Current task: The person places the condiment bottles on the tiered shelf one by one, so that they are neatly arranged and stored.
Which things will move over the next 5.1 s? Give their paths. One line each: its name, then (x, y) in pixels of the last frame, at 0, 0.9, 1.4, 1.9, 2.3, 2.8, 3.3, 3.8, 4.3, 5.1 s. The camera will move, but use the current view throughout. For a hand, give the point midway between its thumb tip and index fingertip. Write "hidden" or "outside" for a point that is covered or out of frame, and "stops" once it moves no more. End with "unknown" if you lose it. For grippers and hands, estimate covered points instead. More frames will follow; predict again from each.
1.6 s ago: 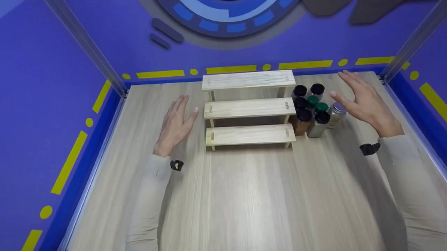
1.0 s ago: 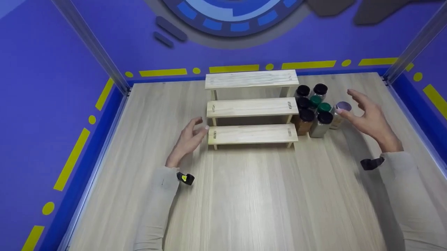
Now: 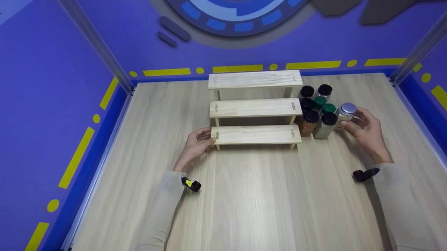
silver-lidded glass spice jar: (344, 116) (354, 97) (339, 74) (304, 59) (281, 54) (255, 53) (233, 58) (222, 64) (220, 68) (220, 69)
right hand: (346, 118) (358, 97) (343, 74) (307, 57) (283, 53) (257, 51) (235, 55) (225, 62) (223, 66) (242, 56)

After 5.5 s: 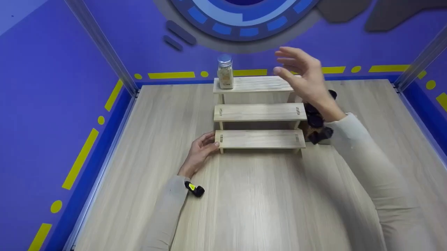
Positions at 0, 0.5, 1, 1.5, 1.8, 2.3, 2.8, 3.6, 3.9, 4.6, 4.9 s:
black-lidded jar of gray spice: (330, 130) (330, 130) (330, 130) (330, 130) (327, 129) (327, 131) (328, 132) (337, 123) (340, 113) (323, 82) (309, 70)
right hand: (279, 63) (317, 78) (334, 100) (338, 121) (336, 127) (335, 131) (332, 135) (342, 125) (346, 115) (328, 81) (312, 70)

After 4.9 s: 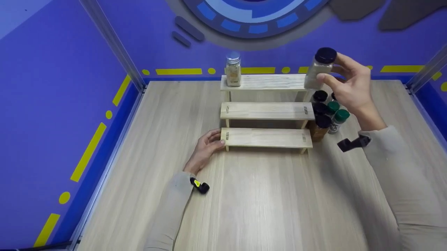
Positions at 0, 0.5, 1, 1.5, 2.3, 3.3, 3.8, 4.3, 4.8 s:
black-lidded jar of gray spice: (320, 68) (293, 57) (271, 56) (259, 60) (256, 68) stops
right hand: (322, 69) (294, 56) (273, 54) (261, 59) (258, 66) (294, 64) (323, 77) (343, 98) (348, 112)

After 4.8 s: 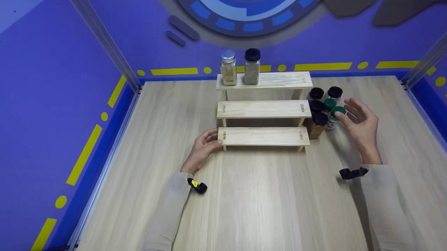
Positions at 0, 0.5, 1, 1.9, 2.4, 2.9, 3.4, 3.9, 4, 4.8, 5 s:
green-capped spice bottle with white label: (335, 119) (335, 118) (335, 117) (344, 103) (335, 92) (317, 80) (297, 74) (284, 68) (283, 67) (280, 65) (279, 65)
right hand: (344, 109) (334, 121) (333, 123) (343, 107) (335, 95) (317, 85) (298, 78) (287, 71) (286, 70) (281, 68) (281, 69)

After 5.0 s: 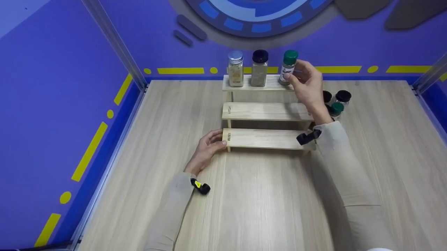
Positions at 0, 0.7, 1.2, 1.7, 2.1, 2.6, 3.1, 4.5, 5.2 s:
right hand: (289, 71) (294, 70) (308, 77) (323, 95) (334, 108) (335, 117) (331, 126) (325, 135) (328, 132)

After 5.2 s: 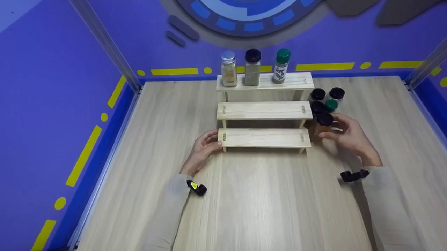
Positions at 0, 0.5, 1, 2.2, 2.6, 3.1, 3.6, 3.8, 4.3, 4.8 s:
black-lidded jar of orange-brown spice: (321, 127) (325, 123) (329, 117) (336, 86) (333, 72) (324, 60) (312, 57) (309, 58) (303, 64) (302, 65)
right hand: (322, 130) (328, 125) (332, 120) (340, 87) (337, 72) (329, 58) (315, 55) (311, 56) (306, 62) (306, 63)

